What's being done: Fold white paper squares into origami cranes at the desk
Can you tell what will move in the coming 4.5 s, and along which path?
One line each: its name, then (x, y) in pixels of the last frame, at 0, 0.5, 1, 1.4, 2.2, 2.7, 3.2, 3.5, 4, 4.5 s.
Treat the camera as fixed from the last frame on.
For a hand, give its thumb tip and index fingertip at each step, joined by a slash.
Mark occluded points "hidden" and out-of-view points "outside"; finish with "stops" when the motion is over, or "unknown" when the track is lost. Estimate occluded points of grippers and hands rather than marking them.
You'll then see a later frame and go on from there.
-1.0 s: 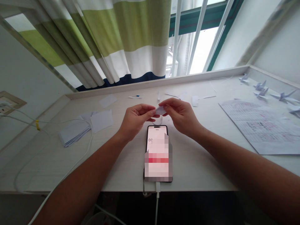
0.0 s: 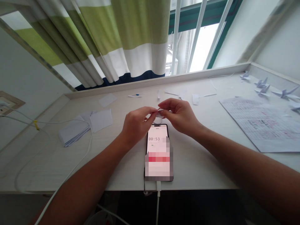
left hand: (157, 113)/(159, 112) (158, 110)/(157, 107) (162, 111)/(157, 111) (161, 110)/(158, 110) (162, 113)/(160, 112) (161, 113)/(157, 111) (155, 113)/(155, 113) (154, 113)/(155, 115) (154, 114)/(154, 115) (154, 113)/(152, 117)

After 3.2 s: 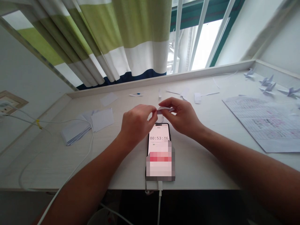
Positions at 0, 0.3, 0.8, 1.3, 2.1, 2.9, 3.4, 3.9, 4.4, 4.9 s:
left hand: (156, 112)/(157, 113) (156, 113)/(156, 114) (156, 113)/(155, 115) (155, 112)/(154, 116) (156, 112)/(158, 114) (157, 111)/(158, 115) (157, 112)/(158, 115) (167, 109)/(158, 109) stops

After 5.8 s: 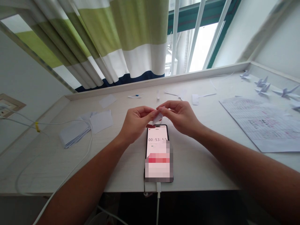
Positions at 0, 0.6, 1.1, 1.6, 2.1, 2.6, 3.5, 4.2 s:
small folded white origami paper: (158, 116) (159, 115) (160, 117) (162, 113) (163, 112) (164, 110) (160, 112) (161, 113)
left hand: (162, 111)/(158, 112) (162, 111)/(159, 111) (164, 113)/(159, 112) (165, 114)/(165, 116) (167, 116)/(165, 119) (167, 114)/(165, 117) (167, 114)/(167, 121) (167, 116)/(167, 123)
right hand: (157, 109)/(156, 113) (158, 105)/(157, 110) (156, 107)/(157, 112) (160, 103)/(161, 108) (161, 101)/(163, 107) (162, 99)/(164, 105) (157, 106)/(160, 116) (157, 106)/(163, 116)

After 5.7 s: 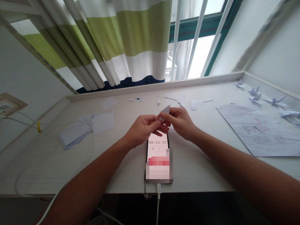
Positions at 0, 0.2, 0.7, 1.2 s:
left hand: (167, 120)/(168, 124) (168, 120)/(168, 124) (166, 119)/(165, 125) (160, 112)/(161, 118)
right hand: (159, 113)/(161, 121) (158, 116)/(161, 121) (160, 111)/(160, 120) (161, 109)/(159, 112)

